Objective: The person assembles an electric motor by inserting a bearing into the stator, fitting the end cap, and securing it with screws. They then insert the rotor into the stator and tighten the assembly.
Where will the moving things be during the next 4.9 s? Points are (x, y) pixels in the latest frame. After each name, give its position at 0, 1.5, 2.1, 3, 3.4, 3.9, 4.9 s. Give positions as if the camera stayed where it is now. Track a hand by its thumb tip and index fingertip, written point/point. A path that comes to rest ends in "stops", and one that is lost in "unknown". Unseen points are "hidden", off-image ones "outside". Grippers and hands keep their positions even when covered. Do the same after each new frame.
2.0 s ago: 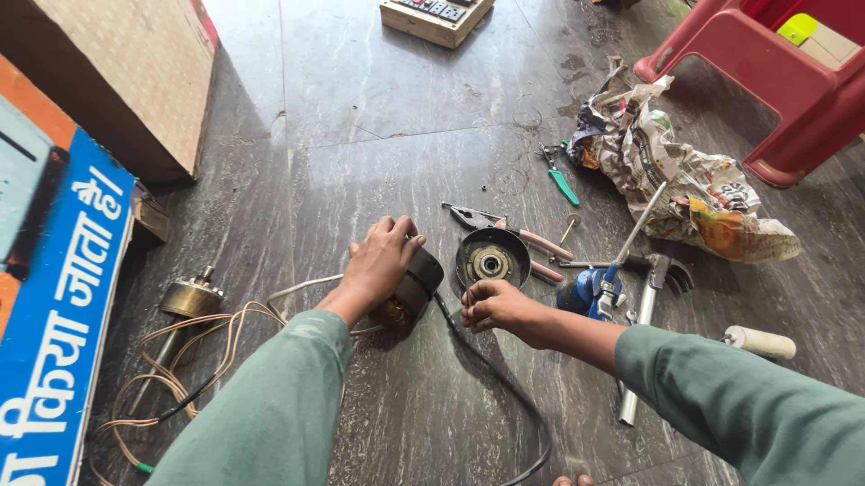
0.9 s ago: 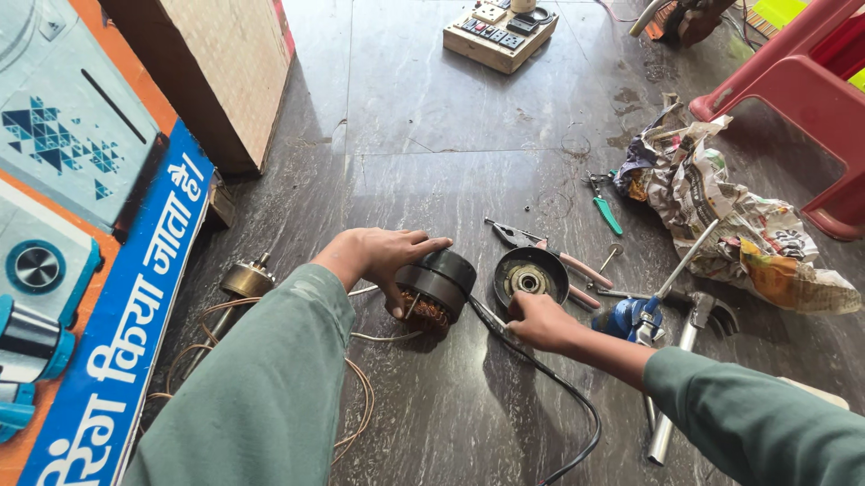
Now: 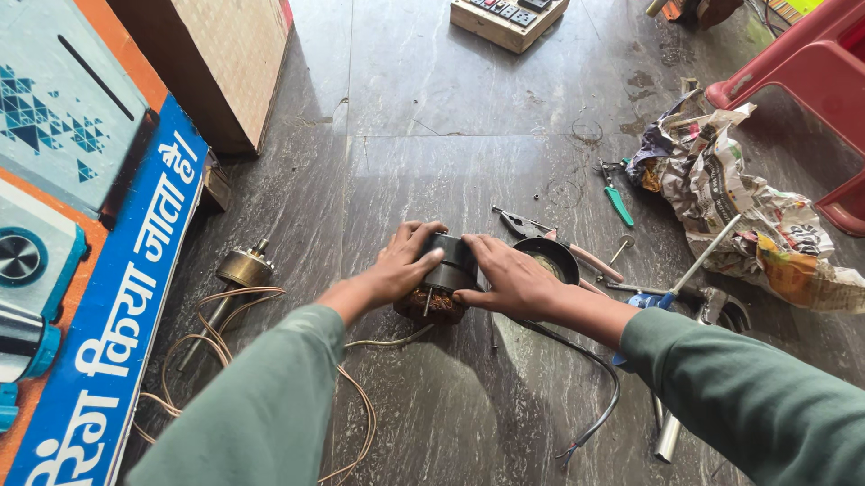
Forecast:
black motor stator housing with copper windings and leads: (443, 274) (447, 278) (446, 273) (422, 283) (408, 286) (407, 286) (360, 262)
long thin metal screw: (493, 335) (493, 335) (490, 301) (458, 320) (461, 292) (436, 252) (382, 199)
left hand: (441, 253)/(443, 228) (450, 238)/(431, 234) (479, 297)/(448, 236) (432, 315)/(413, 245) (409, 316)/(398, 244) (407, 316)/(394, 240) (322, 272)/(322, 222)
right hand: (461, 299)/(471, 234) (501, 362)/(506, 326) (509, 355)/(497, 344) (499, 322)/(505, 322) (513, 301)/(516, 307) (474, 267)/(479, 268) (430, 226)/(425, 231)

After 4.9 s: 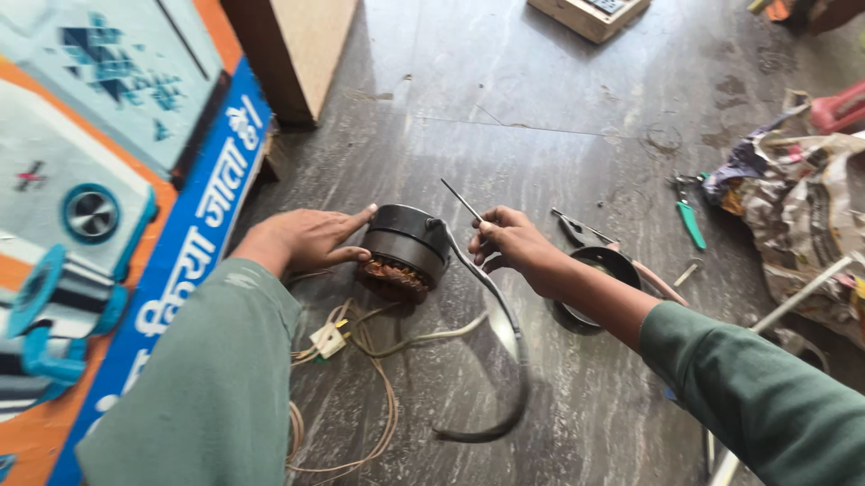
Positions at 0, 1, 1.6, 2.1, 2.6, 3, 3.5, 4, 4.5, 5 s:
black motor stator housing with copper windings and leads: (404, 251) (457, 283) (465, 275) (471, 254) (470, 248) (470, 249) (472, 255) (477, 247) (475, 232) (473, 235)
long thin metal screw: (464, 203) (497, 229) (512, 240) (523, 279) (520, 278) (519, 266) (507, 271) (508, 256) (518, 204) (507, 201)
left hand: (366, 257)/(370, 204) (463, 228)/(445, 239) (485, 255)/(483, 209) (438, 284)/(492, 213) (440, 278)/(492, 208) (443, 277)/(487, 208) (445, 284)/(486, 210) (457, 279)/(485, 204) (457, 273)/(451, 187) (456, 277)/(443, 190)
right hand: (482, 224)/(476, 228) (515, 256)/(504, 261) (526, 270)/(513, 277) (549, 303)/(540, 312) (548, 301)/(539, 311) (541, 280)/(535, 286) (523, 277)/(519, 287) (518, 262)/(539, 259) (514, 258)/(507, 237) (522, 238)/(511, 192)

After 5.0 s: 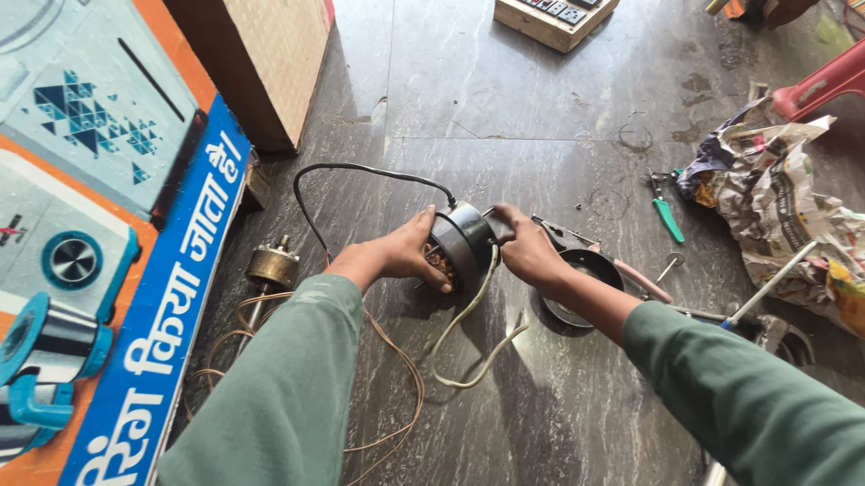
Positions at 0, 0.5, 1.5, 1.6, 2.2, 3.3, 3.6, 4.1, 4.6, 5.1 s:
black motor stator housing with copper windings and leads: (458, 247) (460, 243) (456, 247) (456, 247) (441, 225) (438, 225) (440, 224) (438, 225) (442, 228) (453, 234)
left hand: (444, 290)/(426, 205) (445, 289)/(427, 206) (455, 251)/(435, 215) (453, 252)/(431, 213) (424, 199)/(409, 200) (417, 201)/(371, 206) (416, 202)/(381, 216) (411, 208)/(381, 218) (408, 217)/(399, 238) (429, 236)/(420, 256)
right hand: (506, 247)/(491, 202) (504, 242)/(482, 212) (513, 264)/(493, 234) (518, 270)/(495, 241) (505, 272)/(482, 237) (489, 363)/(492, 374) (502, 359)/(499, 329) (507, 360)/(512, 320) (503, 337)/(523, 295) (511, 317)/(534, 285)

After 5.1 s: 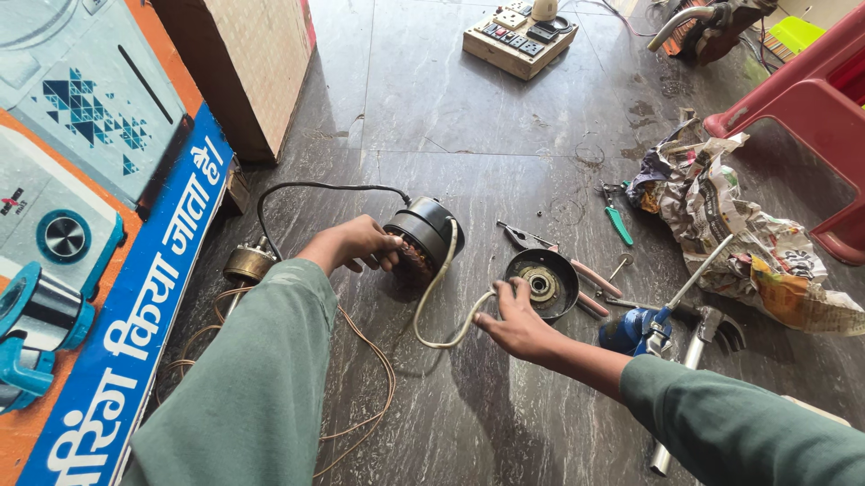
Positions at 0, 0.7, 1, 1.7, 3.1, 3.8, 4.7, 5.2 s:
black motor stator housing with copper windings and leads: (423, 239) (426, 244) (427, 245) (424, 240) (441, 255) (441, 261) (431, 257) (459, 307)
left hand: (401, 240)/(392, 260) (395, 210)/(377, 207) (433, 233)/(410, 212) (434, 238)/(413, 211) (441, 205)/(429, 231) (431, 206)/(420, 224) (424, 296)/(390, 229) (448, 291)/(438, 269)
right hand: (477, 314)/(499, 286) (448, 273)/(466, 222) (431, 279)/(447, 201) (421, 268)/(453, 200) (445, 300)/(471, 224) (484, 282)/(503, 238) (444, 286)/(449, 215) (483, 311)/(476, 306)

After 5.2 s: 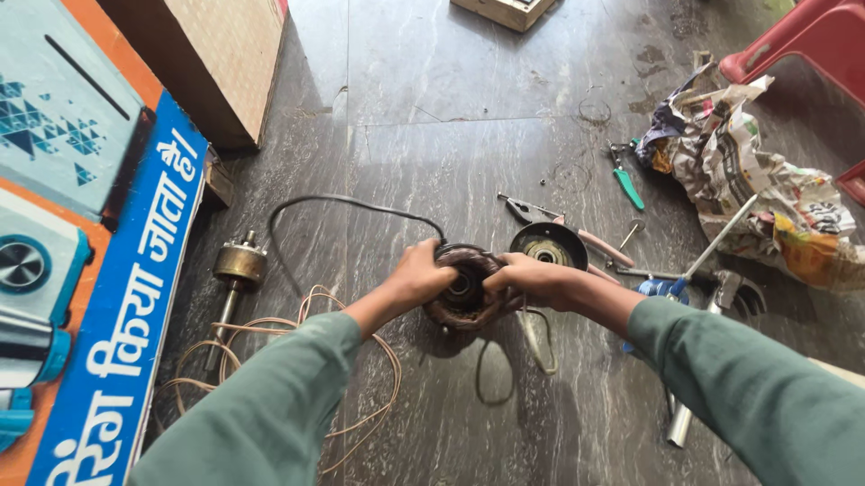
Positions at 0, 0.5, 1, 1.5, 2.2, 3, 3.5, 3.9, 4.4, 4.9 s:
metal rotor with shaft: (239, 265) (239, 265) (239, 265) (239, 265) (239, 265) (239, 265) (244, 259) (259, 254) (332, 192) (381, 186)
thin copper-coloured cord with white plug: (291, 344) (291, 344) (291, 344) (291, 344) (291, 344) (291, 344) (291, 344) (291, 344) (319, 347) (362, 320)
left hand: (451, 271)/(439, 247) (439, 261)/(433, 252) (439, 262)/(430, 251) (442, 266)/(431, 257) (440, 267)/(426, 258) (313, 236)/(251, 205) (282, 272)/(208, 250) (289, 267)/(217, 240) (362, 187)/(349, 199) (378, 135)/(376, 163)
right hand: (489, 290)/(481, 283) (486, 276)/(490, 286) (474, 267)/(479, 281) (476, 263)/(489, 275) (470, 264)/(498, 264) (463, 258)/(482, 235) (467, 243)/(483, 232) (466, 253)/(481, 242) (451, 235)/(457, 215) (419, 253)/(422, 183)

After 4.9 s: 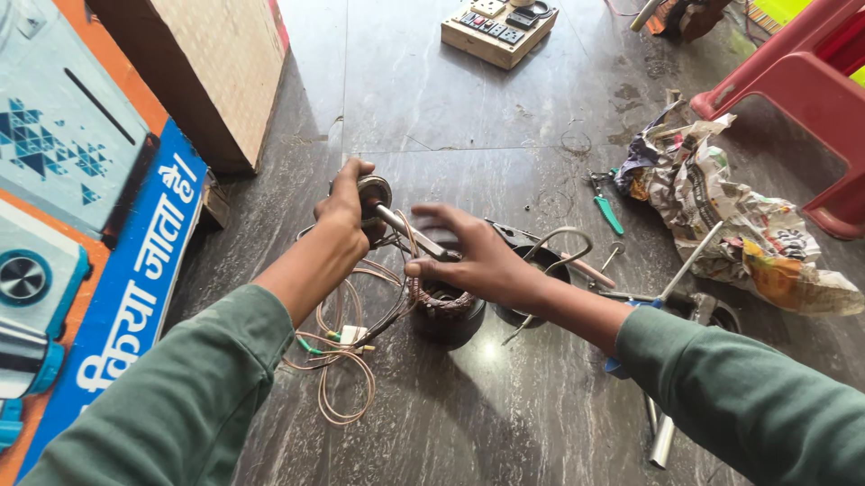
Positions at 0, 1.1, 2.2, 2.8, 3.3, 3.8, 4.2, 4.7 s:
metal rotor with shaft: (370, 209) (292, 162) (462, 215) (447, 252) (442, 266) (440, 273) (435, 283) (438, 289)
thin copper-coloured cord with white plug: (345, 331) (282, 329) stops
left hand: (369, 162)/(367, 189) (281, 124)/(292, 152) (439, 216)/(429, 230) (470, 301)/(433, 248) (467, 316)/(417, 247) (472, 311)/(427, 253) (444, 311)/(430, 254) (437, 282)/(431, 265)
right hand: (405, 273)/(410, 208) (382, 271)/(361, 251) (485, 94)/(491, 130) (460, 123)/(475, 159) (434, 156)/(451, 191) (421, 181)/(439, 218) (410, 207)/(424, 243) (411, 218)/(427, 253)

